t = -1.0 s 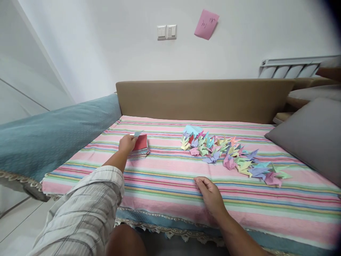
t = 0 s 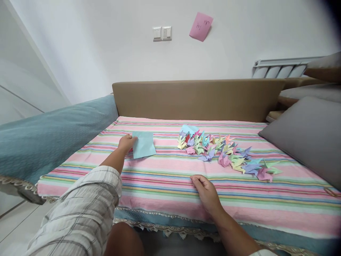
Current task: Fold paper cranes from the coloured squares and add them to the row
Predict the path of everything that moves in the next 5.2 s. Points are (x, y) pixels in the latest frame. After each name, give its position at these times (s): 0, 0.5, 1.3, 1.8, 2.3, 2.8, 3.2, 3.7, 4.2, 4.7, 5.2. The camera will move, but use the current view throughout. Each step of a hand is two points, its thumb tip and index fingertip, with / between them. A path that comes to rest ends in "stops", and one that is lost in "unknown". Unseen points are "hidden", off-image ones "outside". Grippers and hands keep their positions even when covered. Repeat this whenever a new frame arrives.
light blue paper square: (143, 144) (179, 154) (188, 182) (186, 180) (185, 175) stops
left hand: (137, 138)/(137, 139) (174, 165)/(177, 162) (182, 195)/(184, 182) (172, 187)/(173, 182) (171, 183)/(167, 185) (170, 177)/(166, 182) (170, 178)/(171, 172) (194, 213)/(198, 190) (188, 212)/(196, 191) (176, 199)/(179, 186) (170, 180)/(171, 175)
right hand: (193, 177)/(190, 179) (202, 177)/(200, 173) (202, 191)/(194, 179) (202, 188)/(195, 180) (202, 183)/(201, 182) (201, 176)/(204, 182) (201, 178)/(205, 180) (200, 179)/(198, 173) (202, 182)/(197, 182) (206, 182)/(205, 181) (203, 183)/(201, 177)

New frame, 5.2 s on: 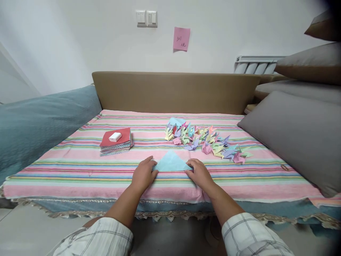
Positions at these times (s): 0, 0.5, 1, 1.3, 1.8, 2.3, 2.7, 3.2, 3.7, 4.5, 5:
light blue paper square: (172, 163) (170, 170) (170, 166) (169, 169) (169, 167) (169, 163) stops
left hand: (156, 171)/(157, 166) (151, 170)/(158, 165) (163, 181)/(165, 177) (160, 178)/(163, 178) (156, 177)/(153, 175) (154, 168)/(148, 174) (155, 170)/(157, 162) (175, 194)/(173, 172) stops
right hand: (187, 170)/(185, 165) (189, 174)/(183, 174) (174, 184)/(170, 181) (177, 182)/(174, 171) (183, 175)/(181, 171) (183, 166)/(185, 171) (183, 167)/(188, 169) (185, 166)/(188, 169) (178, 174)/(172, 168) (190, 168)/(187, 163) (185, 164)/(186, 170)

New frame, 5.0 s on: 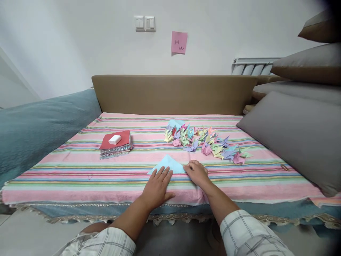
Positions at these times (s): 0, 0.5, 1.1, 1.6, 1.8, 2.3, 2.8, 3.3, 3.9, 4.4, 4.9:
right hand: (185, 165)/(186, 171) (184, 167)/(184, 171) (183, 168)/(184, 172) (182, 177)/(176, 172) (184, 178)/(178, 174) (195, 177)/(189, 175) (186, 182)/(176, 173) (196, 179)/(190, 176) (183, 186)/(173, 171) (182, 185)/(173, 173) (184, 182)/(175, 175)

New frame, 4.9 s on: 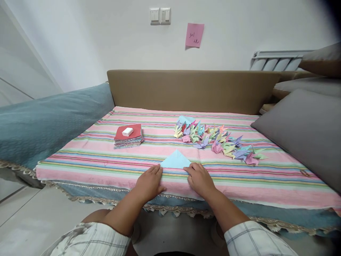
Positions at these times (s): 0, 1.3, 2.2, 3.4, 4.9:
light blue paper square: (176, 161) (177, 158) (181, 165) (179, 162) (181, 167)
left hand: (164, 189)/(163, 169) (159, 169)/(162, 167) (168, 158)/(162, 162) (171, 166)/(170, 158) (171, 174)/(177, 165)
right hand: (192, 176)/(183, 169) (198, 172)/(190, 170) (198, 160)/(198, 153) (182, 169)/(179, 163) (183, 172)/(179, 167)

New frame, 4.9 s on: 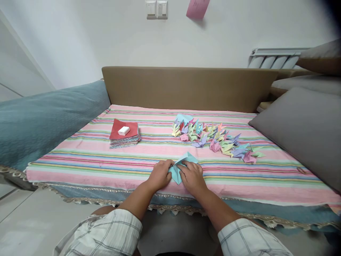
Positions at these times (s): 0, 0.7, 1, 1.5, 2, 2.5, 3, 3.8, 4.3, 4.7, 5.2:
left hand: (169, 173)/(175, 165) (172, 171)/(176, 160) (172, 171)/(176, 160) (174, 170)/(177, 163) (173, 170)/(177, 162) (174, 171)/(177, 161) (172, 173)/(177, 164) (172, 178)/(174, 170) (173, 182)/(176, 171) (174, 181)/(175, 174) (164, 169)/(170, 159)
right hand: (181, 171)/(177, 166) (183, 169)/(180, 164) (202, 154)/(197, 148) (195, 157)/(187, 152) (190, 161)/(182, 158) (188, 162)/(180, 161) (187, 163)/(179, 164) (184, 170)/(180, 167) (183, 171)/(181, 170) (183, 171)/(181, 170) (183, 169)/(181, 167)

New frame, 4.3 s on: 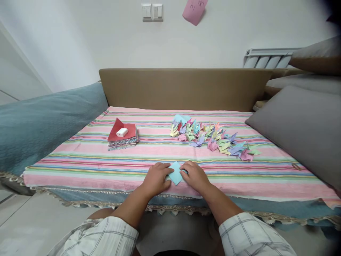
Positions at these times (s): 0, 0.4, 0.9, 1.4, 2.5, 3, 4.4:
left hand: (171, 182)/(175, 172) (173, 181)/(174, 174) (163, 169)/(169, 160) (162, 168)/(168, 163) (171, 169)/(173, 165) (171, 170)/(173, 169) (177, 175)/(175, 166)

